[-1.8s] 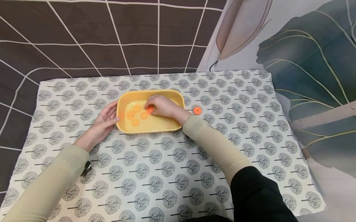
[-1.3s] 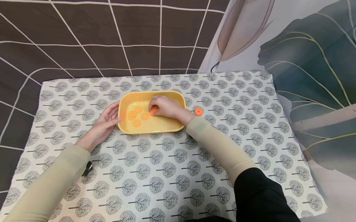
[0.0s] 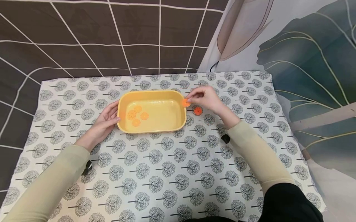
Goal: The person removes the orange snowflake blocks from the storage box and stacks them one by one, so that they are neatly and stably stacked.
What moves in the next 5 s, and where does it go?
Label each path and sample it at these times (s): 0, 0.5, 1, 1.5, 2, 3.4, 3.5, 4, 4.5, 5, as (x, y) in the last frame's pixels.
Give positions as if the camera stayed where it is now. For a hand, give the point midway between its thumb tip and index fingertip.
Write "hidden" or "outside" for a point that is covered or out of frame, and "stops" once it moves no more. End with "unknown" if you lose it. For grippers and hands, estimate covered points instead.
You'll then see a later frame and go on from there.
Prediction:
orange snowflake block: (186, 103) (196, 106) (199, 109) stops
right hand: (189, 99) (201, 103) (204, 107) (203, 108) (203, 108) (182, 98) (177, 99) (156, 106) (147, 111) (145, 115)

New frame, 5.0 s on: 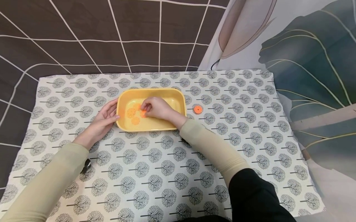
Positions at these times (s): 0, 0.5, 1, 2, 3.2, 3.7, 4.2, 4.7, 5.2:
orange snowflake block: (144, 113) (144, 113) (144, 114) (144, 113) (175, 97) (197, 98) (199, 106) (198, 109) (197, 109)
right hand: (144, 113) (144, 114) (145, 115) (146, 112) (180, 94) (201, 96) (205, 103) (203, 106) (203, 107)

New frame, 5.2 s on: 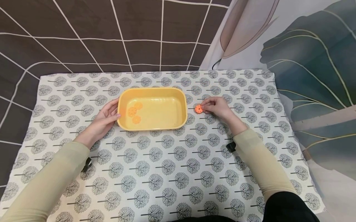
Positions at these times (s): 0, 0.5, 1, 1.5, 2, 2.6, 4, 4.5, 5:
right hand: (204, 107) (204, 107) (204, 106) (196, 98) (173, 97) (152, 106) (137, 119) stops

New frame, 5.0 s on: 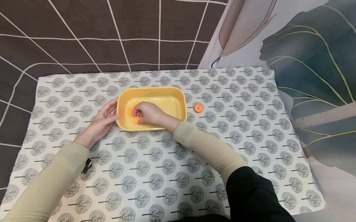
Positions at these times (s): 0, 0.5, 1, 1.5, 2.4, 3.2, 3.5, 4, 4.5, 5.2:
orange snowflake block: (137, 119) (139, 117) (151, 109) (172, 101) (198, 104) (199, 107) stops
right hand: (137, 120) (140, 115) (154, 106) (175, 97) (203, 101) (204, 105) stops

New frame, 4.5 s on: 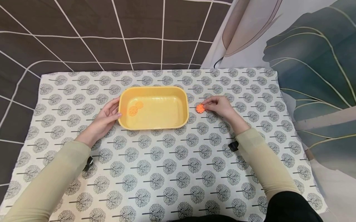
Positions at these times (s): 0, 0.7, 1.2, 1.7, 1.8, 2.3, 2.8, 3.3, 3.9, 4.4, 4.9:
right hand: (206, 106) (206, 106) (205, 107) (205, 107) (206, 106) (202, 99) (176, 94) (150, 100) (137, 106) (134, 109) (132, 108)

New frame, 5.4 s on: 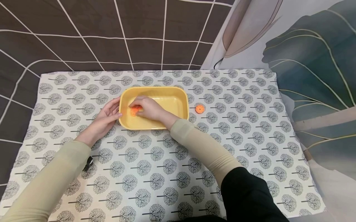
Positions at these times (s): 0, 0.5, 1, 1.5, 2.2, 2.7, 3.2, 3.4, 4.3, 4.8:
orange snowflake block: (135, 110) (139, 109) (140, 108) (156, 100) (189, 95) (201, 103) (201, 108) stops
right hand: (133, 110) (136, 111) (141, 105) (157, 97) (193, 92) (206, 100) (206, 105) (205, 105) (205, 106) (205, 101)

